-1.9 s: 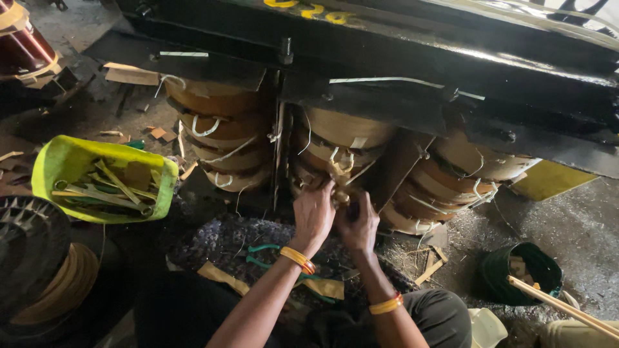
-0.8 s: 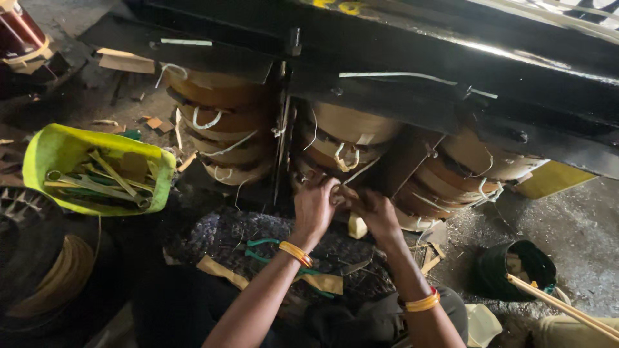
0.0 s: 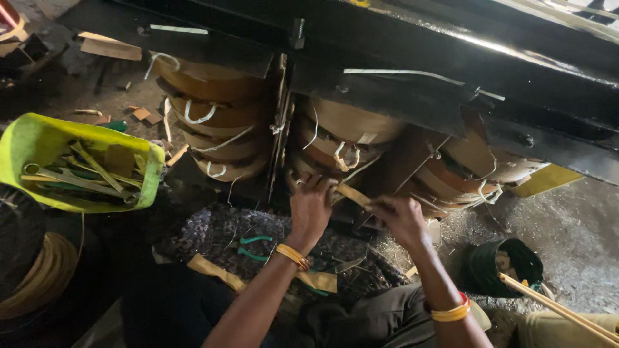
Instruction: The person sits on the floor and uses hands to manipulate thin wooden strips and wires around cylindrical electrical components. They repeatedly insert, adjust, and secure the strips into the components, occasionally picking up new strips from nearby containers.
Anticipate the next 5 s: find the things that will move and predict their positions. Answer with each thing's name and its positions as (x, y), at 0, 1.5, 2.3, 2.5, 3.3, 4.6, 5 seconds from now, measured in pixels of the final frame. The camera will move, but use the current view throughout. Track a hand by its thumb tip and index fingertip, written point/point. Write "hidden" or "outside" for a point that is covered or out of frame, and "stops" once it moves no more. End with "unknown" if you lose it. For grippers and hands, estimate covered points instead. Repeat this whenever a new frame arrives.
tan paper strip: (356, 197) (356, 189) (349, 192) (356, 208) (361, 191) (362, 190) (368, 161)
left hand: (331, 187)/(335, 182) (337, 186)/(338, 175) (341, 192)/(346, 181) (343, 190)/(344, 184) (345, 193)/(345, 186) (341, 182)/(339, 182) (342, 197)/(346, 178)
right hand: (371, 204)/(370, 204) (347, 190)/(348, 181) (351, 204)/(358, 194) (349, 216)/(360, 207) (374, 193)/(367, 195) (357, 183)/(365, 175) (358, 183)/(360, 174)

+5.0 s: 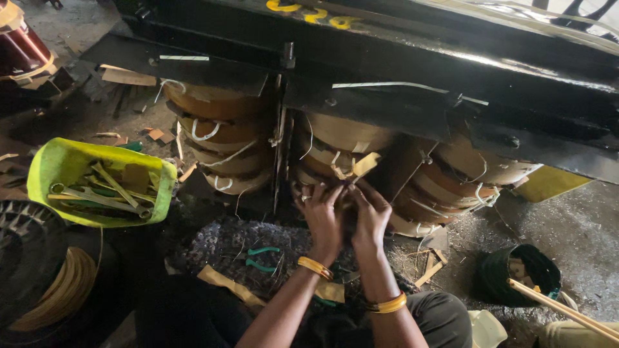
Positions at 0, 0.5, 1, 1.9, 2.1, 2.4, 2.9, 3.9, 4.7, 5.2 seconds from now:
tan paper strip: (363, 167) (359, 174) (356, 198) (371, 206) (370, 200) (372, 196) (367, 167) (365, 194) (375, 204) (375, 169)
left hand: (339, 203)/(342, 184) (345, 197)/(346, 184) (347, 197)/(350, 184) (350, 195)/(353, 190) (351, 195)/(352, 190) (349, 188)/(347, 184) (349, 185)/(348, 178) (354, 204)/(357, 183) (354, 195)/(358, 188) (355, 186)/(354, 186)
right hand: (354, 189)/(356, 180) (355, 208)/(363, 189) (355, 208)/(366, 194) (387, 219)/(384, 219) (383, 203)/(379, 206) (389, 192)/(370, 195) (366, 191)/(367, 183) (362, 207)/(371, 195) (389, 212)/(386, 210) (390, 188)/(381, 184)

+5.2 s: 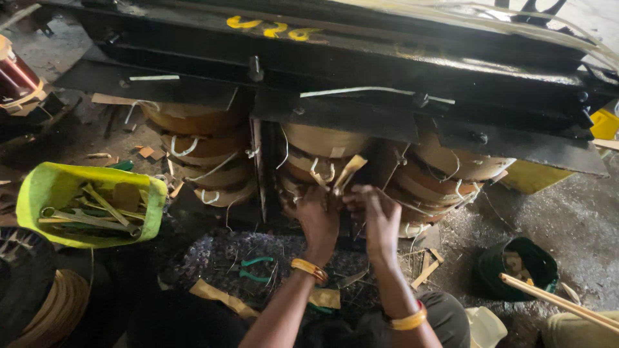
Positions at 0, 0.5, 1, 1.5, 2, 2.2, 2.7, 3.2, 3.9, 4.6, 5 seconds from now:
tan paper strip: (349, 172) (348, 175) (347, 199) (351, 205) (328, 190) (334, 180) (316, 183) (326, 196) (328, 196) (332, 210) (321, 200)
left hand: (331, 191)/(331, 190) (337, 195)/(337, 182) (333, 204)/(334, 187) (334, 197)/(334, 189) (328, 202)/(327, 193) (325, 188)/(324, 188) (320, 198)/(297, 180) (333, 204)/(324, 194) (334, 200)/(329, 204) (333, 207)/(337, 210) (317, 199)/(321, 197)
right hand: (364, 190)/(356, 187) (351, 194)/(347, 182) (354, 212)/(359, 194) (344, 213)/(357, 209) (331, 201)/(331, 188) (349, 200)/(343, 184) (346, 200)/(329, 187) (344, 194)/(329, 186) (330, 194)/(325, 187) (342, 193)/(321, 185) (334, 190)/(320, 186)

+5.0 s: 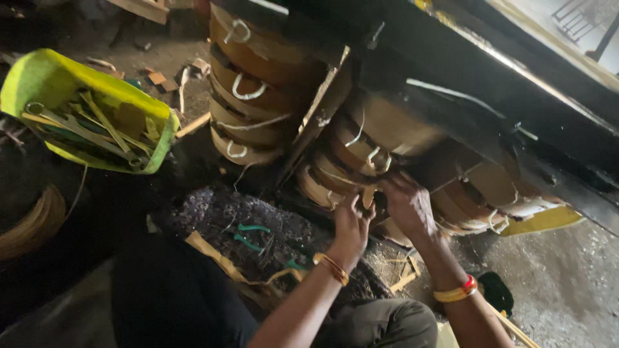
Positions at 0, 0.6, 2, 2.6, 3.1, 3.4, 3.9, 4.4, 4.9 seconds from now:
tan paper strip: (368, 195) (360, 172) (360, 195) (361, 174) (359, 187) (359, 195) (357, 181) (358, 179) (355, 187)
left hand: (360, 192)/(364, 192) (367, 183)/(364, 184) (357, 195)/(360, 189) (362, 182)/(357, 184) (359, 196)/(359, 187) (353, 195)/(355, 195) (355, 194)/(355, 190) (357, 185)/(352, 188) (353, 197)/(350, 188)
right hand: (390, 191)/(377, 183) (378, 181)/(375, 174) (379, 192)/(368, 185) (375, 189)/(365, 180) (374, 193)/(363, 182) (380, 193)/(364, 180) (365, 188)/(367, 183) (366, 199)/(366, 184) (360, 200)/(356, 180)

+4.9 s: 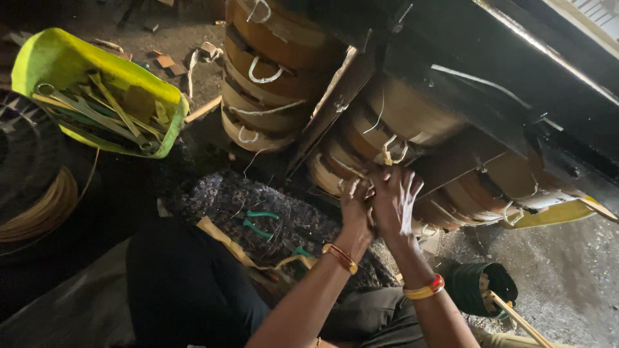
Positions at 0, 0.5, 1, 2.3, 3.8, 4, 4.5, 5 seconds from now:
left hand: (367, 186)/(364, 177) (358, 183)/(361, 181) (368, 185)/(366, 182) (366, 175)/(365, 177) (364, 166)/(362, 162) (365, 166)/(365, 163) (364, 176)/(364, 170) (367, 174)/(364, 176)
right hand: (375, 188)/(372, 168) (378, 187)/(378, 173) outside/(492, 329) (397, 219)/(402, 206) (368, 165)/(362, 157) (383, 165)/(377, 150) (376, 176)/(371, 159) (379, 179)/(375, 161)

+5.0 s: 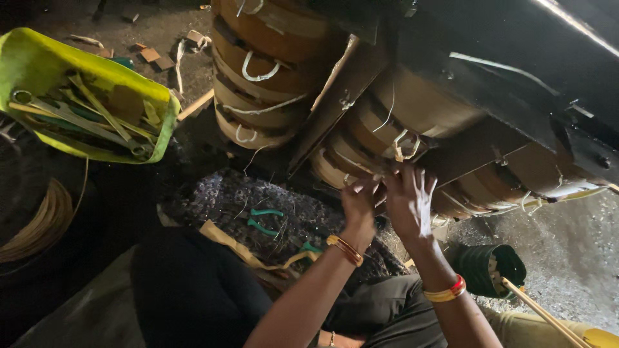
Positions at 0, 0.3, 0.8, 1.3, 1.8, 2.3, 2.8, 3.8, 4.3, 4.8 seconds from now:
tan paper strip: (309, 256) (309, 256) (309, 256) (309, 256) (309, 256) (328, 276) (380, 305) (420, 335) (428, 339) (422, 343)
crumpled tan paper strip: (231, 246) (231, 246) (231, 246) (231, 246) (231, 246) (259, 252) (321, 296) (307, 257) stops
left hand: (377, 178)/(373, 180) (373, 179)/(370, 178) (374, 164)/(374, 162) (401, 159)/(402, 150) (388, 173)/(383, 161) (317, 273)/(310, 264) (372, 289)/(367, 285) (429, 327)/(428, 316) (437, 318)/(448, 321) (430, 318)/(439, 325)
right hand: (391, 186)/(386, 168) (395, 189)/(389, 173) (410, 185)/(416, 168) (412, 175)/(409, 151) (356, 255)/(356, 234) (371, 283)/(369, 276) (442, 321)/(436, 318) outside outside outside

